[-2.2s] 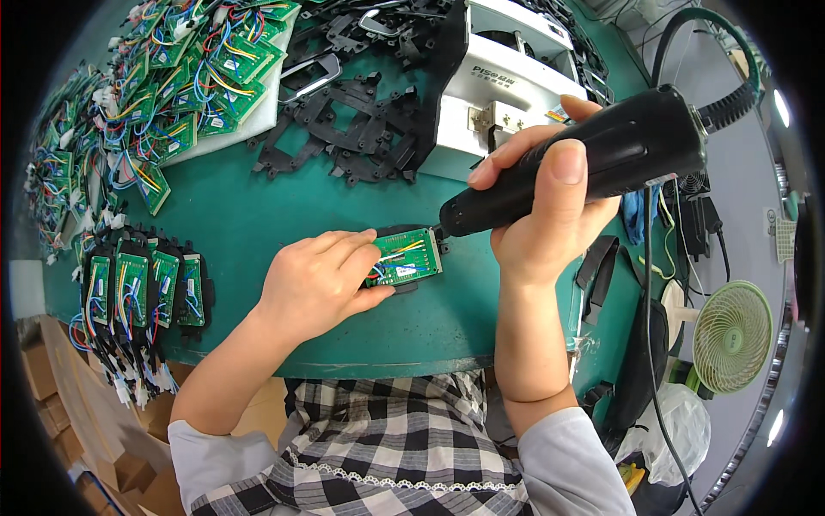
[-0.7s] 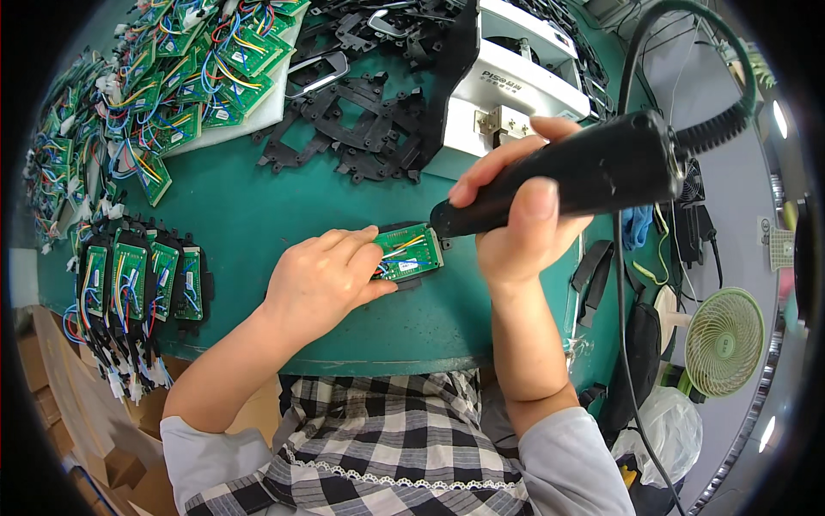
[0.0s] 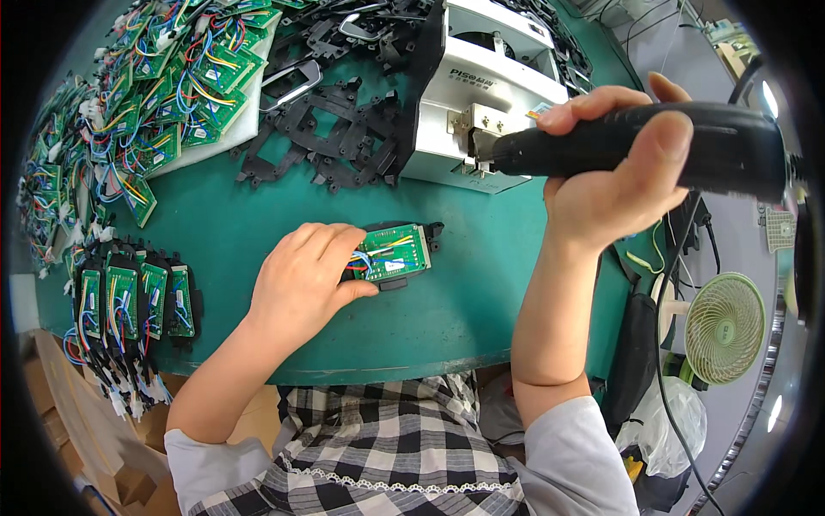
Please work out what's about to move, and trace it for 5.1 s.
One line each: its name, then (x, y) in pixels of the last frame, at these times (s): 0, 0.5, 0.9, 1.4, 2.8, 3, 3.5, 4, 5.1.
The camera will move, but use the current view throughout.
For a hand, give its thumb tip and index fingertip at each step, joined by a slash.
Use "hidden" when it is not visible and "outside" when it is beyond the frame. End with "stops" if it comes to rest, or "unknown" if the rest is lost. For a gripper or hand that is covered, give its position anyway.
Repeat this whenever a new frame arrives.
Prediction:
black electric screwdriver: (632, 146) (562, 207) (563, 241) (640, 143) (448, 135) (472, 129) (631, 124) (552, 193) (560, 208)
green circuit board on black bracket: (391, 253) (392, 250) (391, 251) (401, 253) (398, 263) (405, 261) (405, 260) (403, 259) (408, 265)
left hand: (369, 295)/(359, 242) (369, 291)/(358, 236) (364, 287)/(357, 236) (372, 288)/(361, 251) (373, 287)/(369, 253) (376, 288)/(371, 254) (375, 265)/(362, 251) (372, 256)/(365, 244) (393, 285)/(397, 225)
right hand: (679, 117)/(643, 65) (572, 214)/(552, 137) (550, 266)/(541, 160) (709, 128)/(665, 69) (364, 188)/(395, 88) (438, 148)/(446, 65) (679, 82)/(643, 51) (630, 185)/(550, 94) (660, 196)/(593, 120)

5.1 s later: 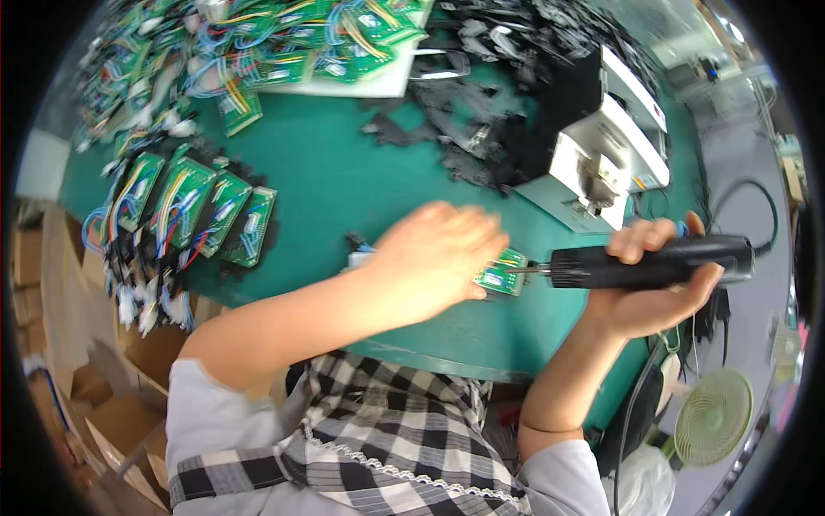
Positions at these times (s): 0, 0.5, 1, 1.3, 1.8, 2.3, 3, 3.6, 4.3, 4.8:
black electric screwdriver: (644, 263) (646, 257) (635, 258) (645, 268) (644, 267) (648, 270) (648, 267) (723, 229) (695, 249) (671, 264)
green circuit board on black bracket: (494, 271) (122, 176) (126, 159) stops
black plastic bracket: hidden hidden hidden (464, 31) (478, 271) (478, 271) (478, 271) (478, 271) (488, 281) (482, 279)
green circuit board with wires: hidden hidden hidden hidden hidden hidden (555, 105) (478, 250) (478, 260) (480, 270)
left hand: (476, 284)/(502, 231) (114, 192)/(109, 175) (457, 86)/(450, 76) (470, 62)/(446, 56) (442, 265)/(437, 219) (374, 26)/(416, 5) (499, 121)/(562, 48) (451, 283)/(476, 241) (453, 282)/(463, 252) (450, 286)/(466, 262)
right hand: (716, 275)/(686, 205) (710, 254)/(683, 216) (696, 256)/(670, 218) (699, 269)/(677, 227) (699, 267)/(677, 229) (701, 273)/(681, 238) (692, 265)/(674, 235) (749, 215)/(739, 187) (726, 257)/(704, 190) (681, 269)/(666, 210)

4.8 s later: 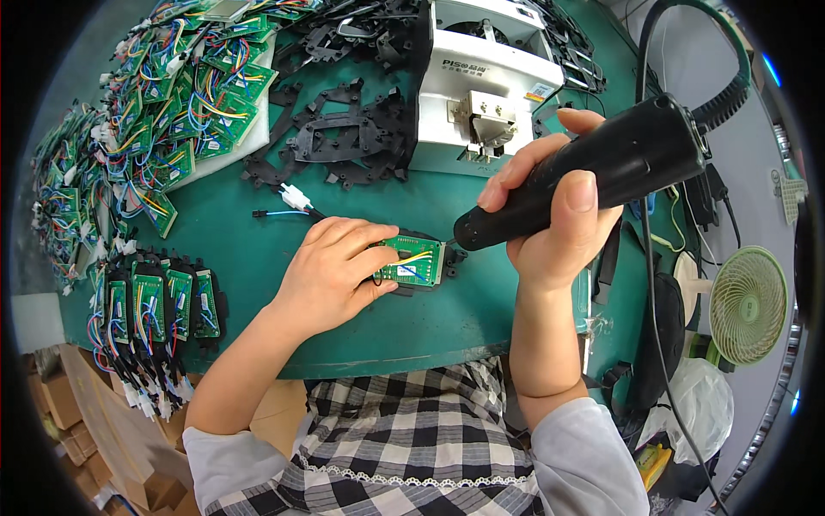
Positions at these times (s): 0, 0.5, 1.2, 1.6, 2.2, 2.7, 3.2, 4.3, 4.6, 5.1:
black electric screwdriver: (584, 174) (593, 187) (571, 184) (594, 159) (612, 127) (564, 200) (612, 166) (572, 120) (478, 113) (453, 125)
green circuit board with wires: (410, 261) (418, 262) (416, 262) (414, 262) (412, 249) (413, 248) (416, 251) (427, 253) stops
left hand: (389, 287)/(391, 259) (392, 292)/(397, 260) (389, 286)/(393, 259) (390, 291)/(397, 250) (387, 286)/(373, 229) (388, 286)/(374, 229) (387, 285)/(381, 226) (389, 283)/(391, 247) stops
right hand: (584, 180)/(561, 111) (596, 193)/(578, 111) (550, 202)/(539, 125) (628, 155)/(593, 86) (655, 108)/(601, 44) (548, 225)/(537, 134) (683, 159)/(628, 87) (621, 83)/(565, 33) (417, 107)/(443, 59) (365, 200)/(394, 100)

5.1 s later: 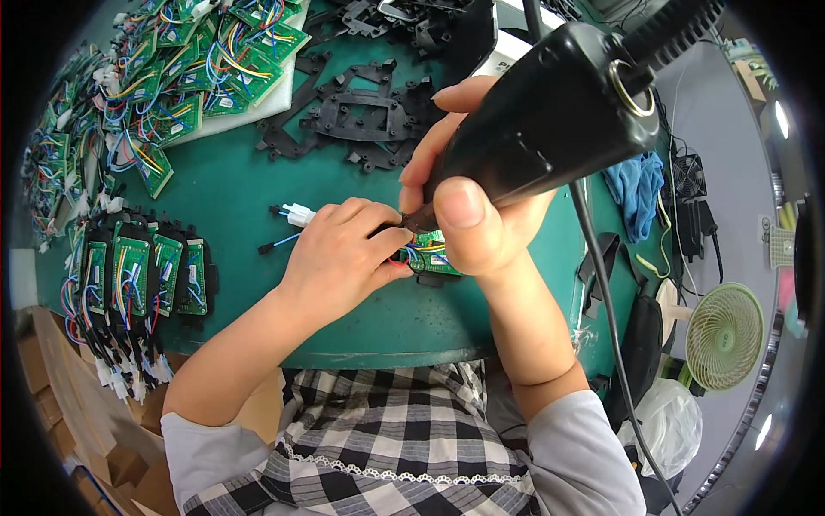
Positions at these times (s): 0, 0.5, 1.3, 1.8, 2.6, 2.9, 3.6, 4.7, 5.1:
black electric screwdriver: (531, 132) (678, 141) (551, 192) (522, 231) (595, 192) (604, 190) (601, 206) (586, 205) (592, 204)
green circuit board with wires: (433, 252) (435, 249) (432, 252) (421, 246) (297, 217) (71, 270) hidden hidden hidden
left hand: (399, 269)/(404, 237) (407, 260)/(398, 238) (401, 247)/(398, 232) (400, 244)/(397, 237) (300, 267)/(268, 197) (97, 300)/(71, 288) (340, 20)/(336, 6) (392, 289)/(409, 237) (221, 94)/(249, 67)
right hand: (447, 189)/(459, 91) (731, 128)/(690, 80) (558, 217)/(520, 112) (482, 299)/(476, 147) (666, 173)/(626, 139) (675, 176)/(634, 141) (657, 190)/(623, 160) (644, 176)/(608, 163) (652, 185)/(617, 157)

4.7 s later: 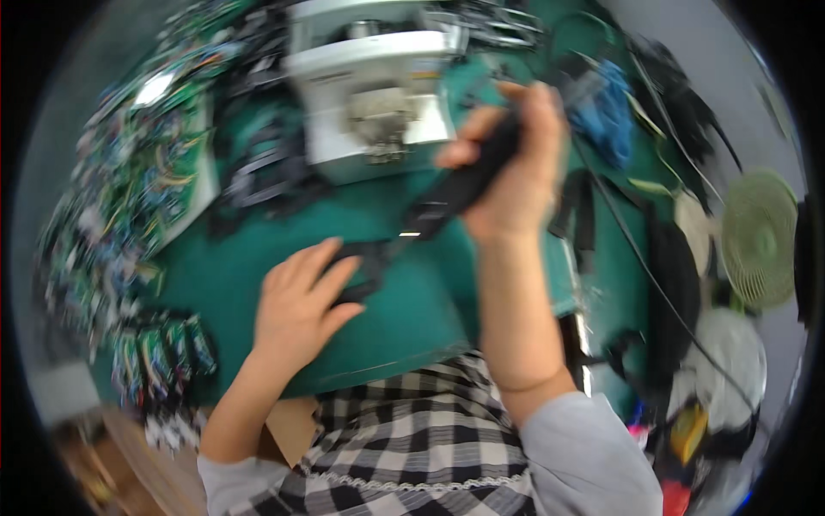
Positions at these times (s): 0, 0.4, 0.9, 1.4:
black electric screwdriver: (487, 161) (504, 155) stops
black plastic bracket: (357, 271) (337, 284) stops
green circuit board with wires: hidden (182, 190) (122, 127) (109, 184)
left hand: (353, 312)/(348, 262) (170, 206)/(178, 178) (143, 147)/(128, 119) unknown
right hand: (541, 92)/(496, 101) (562, 96)/(511, 87) (553, 94)/(504, 90) (551, 95)/(506, 91)

